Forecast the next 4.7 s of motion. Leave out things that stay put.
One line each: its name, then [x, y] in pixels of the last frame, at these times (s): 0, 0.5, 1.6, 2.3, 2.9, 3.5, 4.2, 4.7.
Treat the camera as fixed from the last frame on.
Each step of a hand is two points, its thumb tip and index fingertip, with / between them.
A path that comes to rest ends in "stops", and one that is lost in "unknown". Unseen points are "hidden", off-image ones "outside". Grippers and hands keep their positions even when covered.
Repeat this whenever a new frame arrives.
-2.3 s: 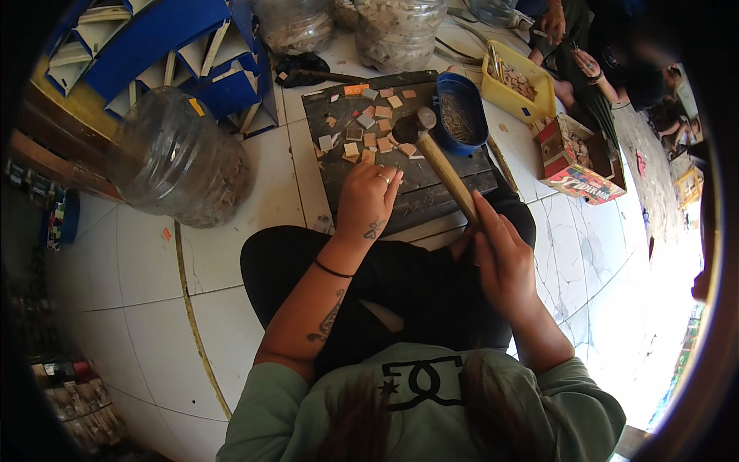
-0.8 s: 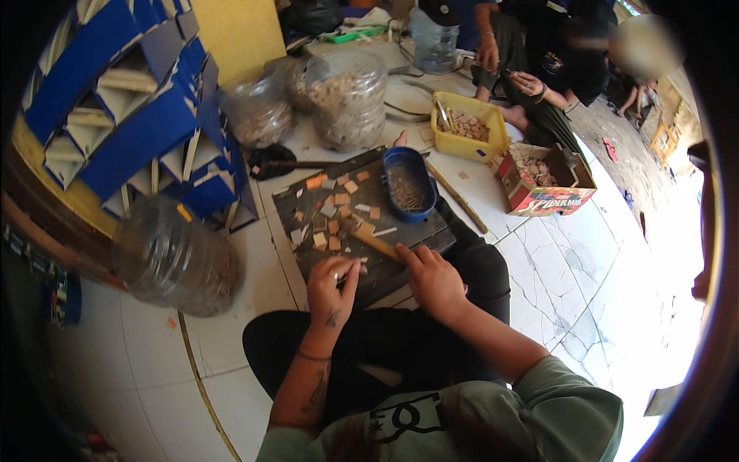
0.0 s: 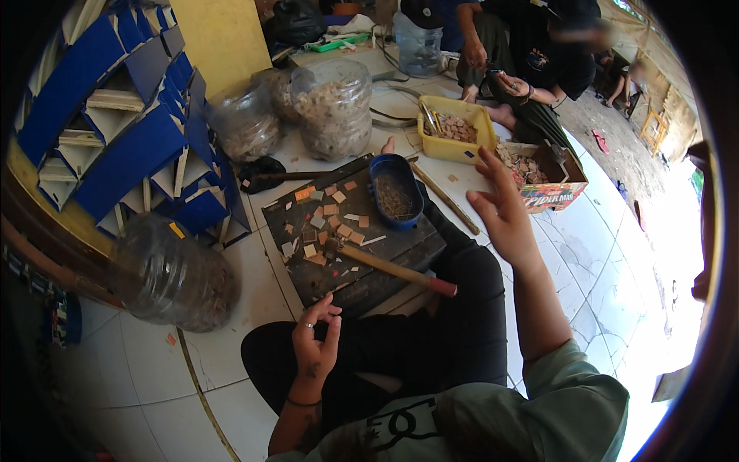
thin metal nail: hidden hidden hidden hidden hidden [402, 169] [379, 266] [367, 283]
left hand: [338, 318]/[331, 295] [334, 317]/[329, 296] [348, 327]/[349, 315] [345, 325]/[348, 313] [310, 285]/[307, 271] [330, 214]/[325, 200] [362, 294]/[357, 288] [364, 295]/[358, 290]
right hand: [466, 196]/[483, 150] [452, 191]/[452, 160] [408, 188]/[407, 170] [407, 188]/[405, 176] [398, 186]/[401, 175] [402, 178]/[400, 172] [380, 265]/[384, 260] [370, 285]/[372, 279]

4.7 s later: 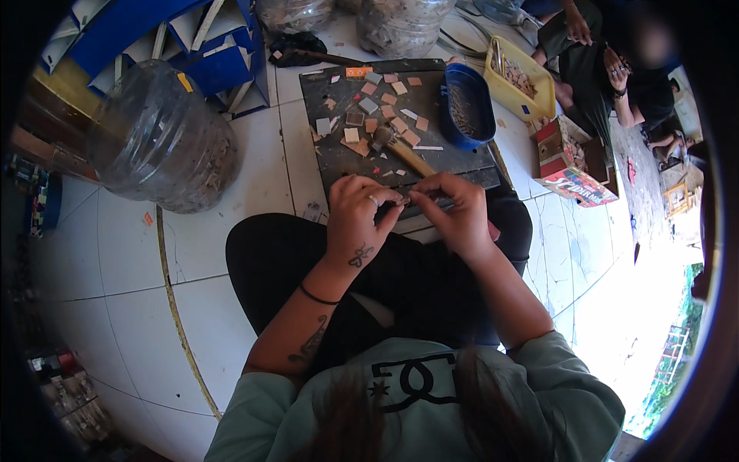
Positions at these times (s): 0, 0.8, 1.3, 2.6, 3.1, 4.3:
wooden-handled hammer with red grip: [424, 170] [424, 170] [424, 170] [463, 214] [465, 222] [472, 210]
right hand: [413, 198]/[418, 192] [415, 198]/[418, 192] [413, 199]/[415, 191] [494, 279]/[498, 237] [496, 286]/[500, 246] [488, 270]/[492, 231]

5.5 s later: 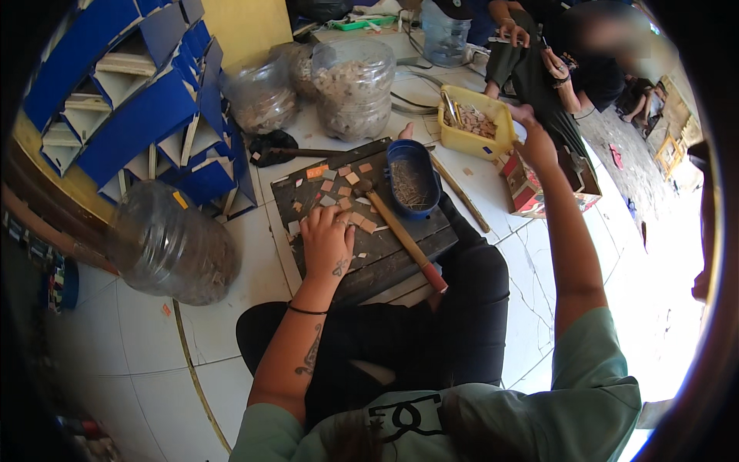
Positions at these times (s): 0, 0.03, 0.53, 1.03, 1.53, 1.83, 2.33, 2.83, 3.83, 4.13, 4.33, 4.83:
thin metal nail: hidden hidden hidden hidden hidden hidden [410, 168] [395, 219] [366, 248] [365, 249] [361, 245] hidden
left hand: [354, 227]/[348, 211] [353, 228]/[346, 213] [357, 252]/[357, 239] [359, 257]/[356, 249] [360, 258]/[356, 249] [361, 257]/[356, 248] [363, 256]/[359, 247] [365, 258]/[362, 253] [367, 259]/[361, 255] [367, 257]/[360, 255] [366, 252]/[359, 251] [364, 250]/[361, 252]
right hand: [523, 120]/[530, 100] [514, 133]/[521, 113] [420, 174]/[417, 164] [416, 188]/[418, 178] [409, 166]/[404, 163] [427, 170]/[418, 162] [424, 171]/[421, 164] [401, 212]/[397, 208] [371, 250]/[369, 244] [367, 251]/[366, 245] [367, 248]/[367, 240] [434, 262]/[431, 229]

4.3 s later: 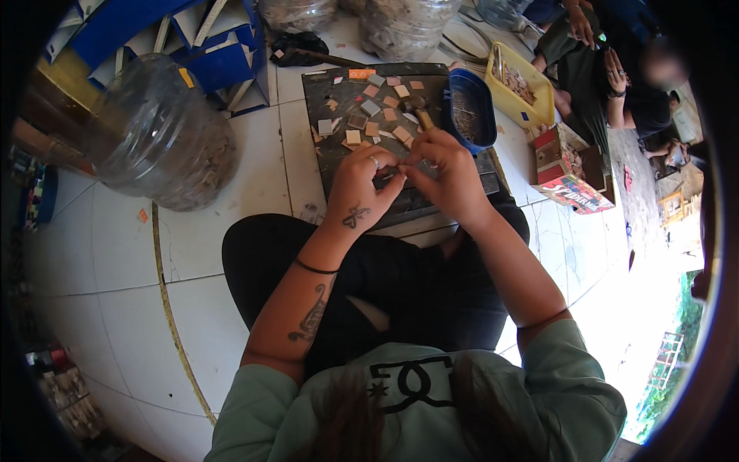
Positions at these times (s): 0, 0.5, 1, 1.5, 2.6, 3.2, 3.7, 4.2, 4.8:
wooden-handled hammer with red grip: [428, 125] [455, 155] [471, 181] [478, 187] [477, 185] [473, 183] [480, 186] [456, 161] [467, 188]
thin metal nail: [401, 165] hidden hidden hidden hidden hidden hidden hidden [411, 176]
left hand: [403, 175]/[396, 172] [402, 172]/[398, 174] [400, 171]/[396, 173] [401, 171]/[395, 175] [400, 173]/[396, 174] [399, 173]/[396, 175] [399, 173]/[396, 174] [396, 170]/[391, 170] [388, 176]/[385, 165]
right hand: [408, 171]/[411, 161] [470, 206]/[475, 170] [507, 263]/[511, 223] [511, 260]/[514, 221] [512, 258]/[514, 220] [514, 257]/[514, 219] [510, 258]/[513, 221] [482, 213]/[485, 179] [486, 246]/[490, 217]

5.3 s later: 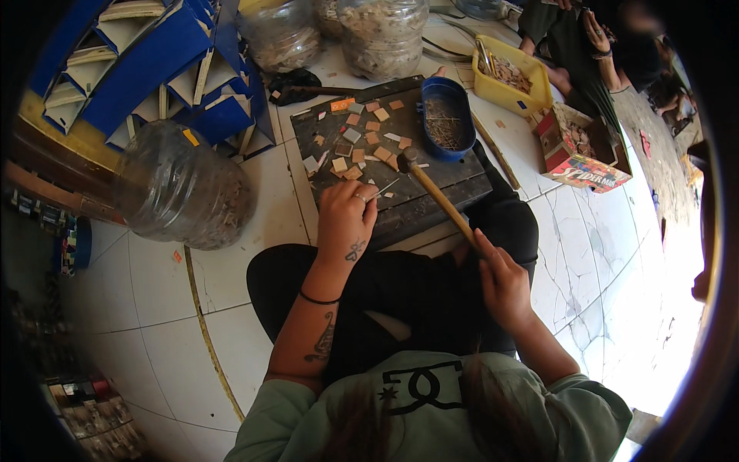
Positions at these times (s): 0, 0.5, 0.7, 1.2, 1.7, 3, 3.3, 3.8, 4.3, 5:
wooden-handled hammer with red grip: [441, 202] [428, 207] [424, 204] [443, 176] [426, 172] [432, 177] stops
thin metal nail: hidden hidden hidden hidden hidden hidden hidden hidden [453, 93] [390, 164]
left hand: [373, 200]/[374, 192] [372, 197]/[373, 192] [372, 196]/[373, 190] [372, 193]/[370, 186] [396, 237]/[398, 226] [358, 235]/[354, 211] [368, 239]/[368, 222] [371, 212]/[370, 196] [384, 165]/[379, 160] [382, 190]/[377, 184]
right hand: [483, 265]/[478, 229] [471, 265]/[466, 229] [470, 268]/[464, 232] [473, 243]/[470, 205] [438, 241]/[436, 205] [498, 154]/[498, 125] [456, 117]/[451, 112] [456, 119]/[454, 112] [448, 114]/[442, 106] [390, 169]/[395, 166]

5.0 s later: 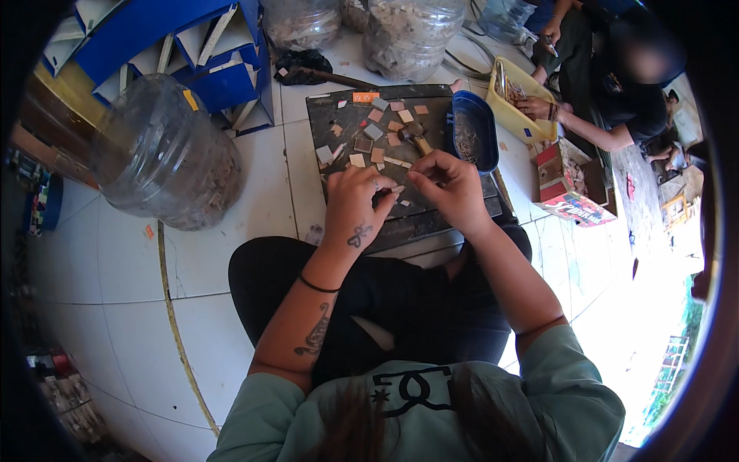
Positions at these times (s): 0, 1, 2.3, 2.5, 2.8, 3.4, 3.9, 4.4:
wooden-handled hammer with red grip: [426, 149] [426, 149] [482, 193] [480, 198] [458, 195] [462, 188] stops
small flat square chip: [396, 189] [403, 179] [397, 186] [398, 184] [397, 196] [409, 233] [416, 224] [415, 208]
thin metal nail: [410, 171] [411, 177] hidden hidden [390, 173] [424, 213] [429, 216] [430, 185]
left hand: [393, 195]/[390, 189] [400, 183]/[396, 181] [399, 185]/[394, 187] [398, 185]/[394, 186] [398, 184]/[402, 182] [422, 229]/[425, 222] [413, 228]/[416, 224] [415, 209]/[418, 205]
right hand: [410, 176]/[415, 173] [413, 181]/[421, 167] [497, 251]/[496, 204] [494, 246]/[496, 200] [468, 234]/[471, 198] [433, 198]/[435, 197] [447, 206]/[436, 211] [432, 189]/[430, 192]

